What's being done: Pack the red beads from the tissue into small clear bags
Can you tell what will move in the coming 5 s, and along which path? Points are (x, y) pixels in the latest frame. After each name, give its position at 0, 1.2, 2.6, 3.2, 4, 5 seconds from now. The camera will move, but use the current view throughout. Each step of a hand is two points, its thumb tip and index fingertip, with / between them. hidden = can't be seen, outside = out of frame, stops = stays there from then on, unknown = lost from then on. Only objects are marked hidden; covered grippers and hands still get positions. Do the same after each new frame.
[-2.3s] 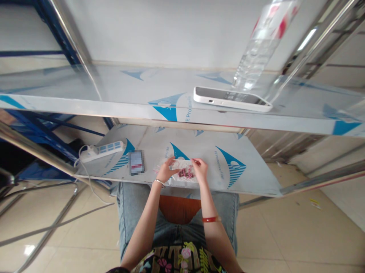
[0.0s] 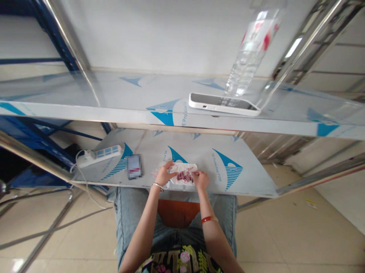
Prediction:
right hand: (194, 173)/(195, 173) (190, 174)/(190, 173) (181, 168)/(181, 167) (192, 184)/(192, 181) (192, 176)/(191, 173) (172, 176)/(174, 163)

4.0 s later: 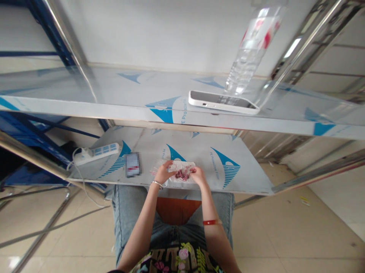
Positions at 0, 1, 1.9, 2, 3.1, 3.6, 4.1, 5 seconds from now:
left hand: (177, 173)/(174, 162) (175, 167)/(173, 163) (173, 163)/(172, 165) (173, 163)/(172, 164) (173, 162)/(172, 163) (174, 162)/(174, 164) (177, 163)/(176, 165) (177, 163)/(176, 165)
right hand: (190, 174)/(189, 171) (170, 174)/(172, 161) (179, 162)/(179, 162) (180, 162)/(179, 162) (183, 162)/(182, 163) (182, 163)/(181, 164) stops

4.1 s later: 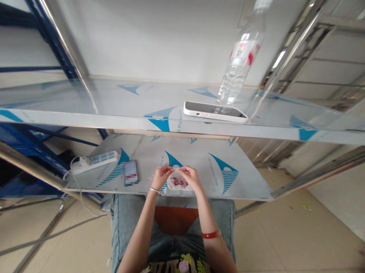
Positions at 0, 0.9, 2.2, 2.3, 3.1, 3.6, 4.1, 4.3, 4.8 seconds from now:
small clear zip bag: (176, 174) (176, 174) (174, 173) (175, 173) (174, 172) (176, 171) (175, 173) (178, 176) (205, 179)
left hand: (175, 169)/(174, 171) (175, 170)/(174, 172) (176, 168)/(179, 166) (176, 168)/(180, 165) (174, 165)/(178, 164) (173, 164)/(175, 165) (173, 165)/(175, 165) (177, 167)/(179, 168) (189, 185)/(191, 185)
right hand: (179, 170)/(179, 171) (178, 170)/(177, 170) (177, 168)/(176, 168) (177, 168)/(177, 168) (175, 167)/(174, 167) (181, 163)/(173, 167) (179, 169)/(176, 170) (179, 179)/(178, 179) (208, 184)/(210, 179)

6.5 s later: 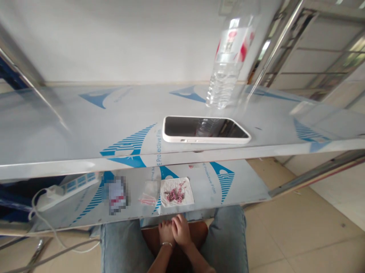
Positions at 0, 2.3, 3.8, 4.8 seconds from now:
small clear zip bag: hidden (151, 194) (165, 192) (158, 193)
right hand: (174, 222)/(171, 223) (161, 222)/(165, 228) (165, 189)/(164, 191) (158, 190)/(157, 196)

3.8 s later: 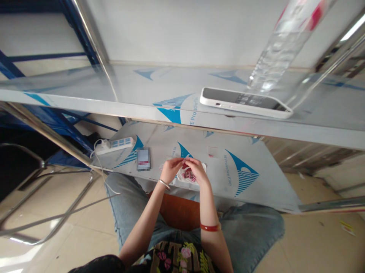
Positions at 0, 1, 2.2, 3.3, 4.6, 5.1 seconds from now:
left hand: (184, 162)/(187, 161) (175, 160)/(178, 161) (183, 164)/(187, 160) (181, 169)/(177, 162) (183, 170)/(180, 162) (184, 171)/(181, 162)
right hand: (185, 161)/(183, 163) (178, 160)/(176, 165) (186, 165)/(185, 159) (193, 170)/(192, 167) (192, 179)/(192, 180) (188, 163)/(188, 164)

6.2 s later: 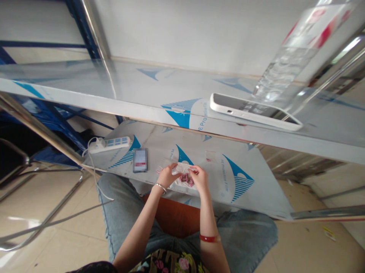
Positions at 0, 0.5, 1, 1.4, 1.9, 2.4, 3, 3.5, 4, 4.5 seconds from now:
right hand: (189, 171)/(189, 170) (190, 187)/(193, 187) unknown

